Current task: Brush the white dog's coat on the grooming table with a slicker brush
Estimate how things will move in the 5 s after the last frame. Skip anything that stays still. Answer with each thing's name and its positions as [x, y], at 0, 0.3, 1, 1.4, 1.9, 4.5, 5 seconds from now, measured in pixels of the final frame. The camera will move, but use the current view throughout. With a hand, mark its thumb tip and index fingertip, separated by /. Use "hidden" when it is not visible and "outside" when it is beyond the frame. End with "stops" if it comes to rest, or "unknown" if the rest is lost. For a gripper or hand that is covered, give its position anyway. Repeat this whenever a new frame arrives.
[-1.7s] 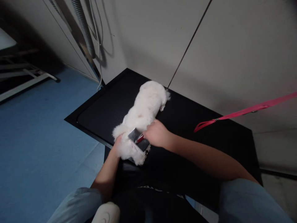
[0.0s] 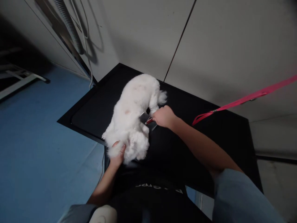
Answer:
slicker brush with red handle: [149, 121] [147, 127] [169, 132] [163, 125] [138, 117] [123, 125] [128, 117]
small white dog: [133, 115] [135, 115] [136, 114] [137, 112] [125, 108] [122, 109] hidden
left hand: [125, 145]/[122, 145] [125, 142]/[123, 144] [142, 137]/[141, 137] [145, 136]/[144, 136] [118, 141]/[120, 140] [108, 139]/[110, 143] unknown
right hand: [151, 123]/[154, 124] [147, 129]/[150, 129] [170, 129]/[173, 127] [159, 130]/[160, 124] [133, 126]/[134, 123] [125, 120]/[128, 106] [126, 119]/[129, 115]

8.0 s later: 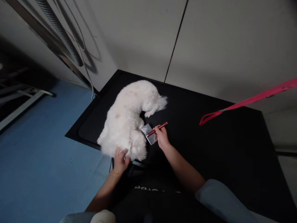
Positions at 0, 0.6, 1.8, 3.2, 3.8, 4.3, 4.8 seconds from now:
slicker brush with red handle: [152, 133] [147, 133] [143, 139] [150, 142] [166, 129] [164, 129] [156, 126]
left hand: [127, 155]/[127, 152] [135, 154]/[135, 151] [133, 157]/[138, 148] [135, 153]/[136, 141] [141, 128]/[142, 128] [152, 117]/[152, 125] unknown
right hand: [150, 128]/[153, 130] [146, 125]/[148, 125] [148, 122]/[150, 123] [156, 129]/[158, 129] [165, 124]/[166, 125] [168, 124]/[169, 125] [166, 118]/[167, 117]

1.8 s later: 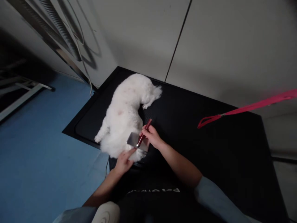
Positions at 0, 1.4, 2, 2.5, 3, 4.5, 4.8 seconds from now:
slicker brush with red handle: [141, 139] [148, 143] [164, 131] [162, 131] [154, 128] [162, 143] [163, 146]
small white dog: [124, 116] [123, 116] [126, 118] [128, 112] hidden [129, 111] [129, 112]
left hand: [131, 157]/[136, 148] [133, 153]/[133, 141] [139, 129]/[140, 129] [151, 118]/[150, 126] unknown
right hand: [146, 123]/[148, 123] [154, 131]/[156, 130] [163, 126]/[165, 127] [167, 126]/[167, 127] [165, 120]/[166, 119] [168, 139]/[168, 138] [166, 142]/[167, 141]

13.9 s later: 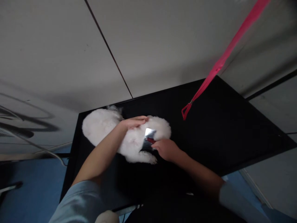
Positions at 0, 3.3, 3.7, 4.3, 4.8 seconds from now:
slicker brush with red handle: [149, 140] [216, 190] [227, 182] [209, 212] [229, 183]
small white dog: [125, 136] [163, 168] [163, 170] [165, 167] [168, 162]
left hand: [147, 123]/[150, 121] [182, 204]/[171, 183] [183, 204]/[172, 182] [184, 202]/[175, 187] [196, 181]/[197, 155]
right hand: [156, 152]/[152, 154] [228, 190]/[213, 186] [242, 184]/[230, 182] [234, 211]/[217, 205] [251, 190]/[236, 186]

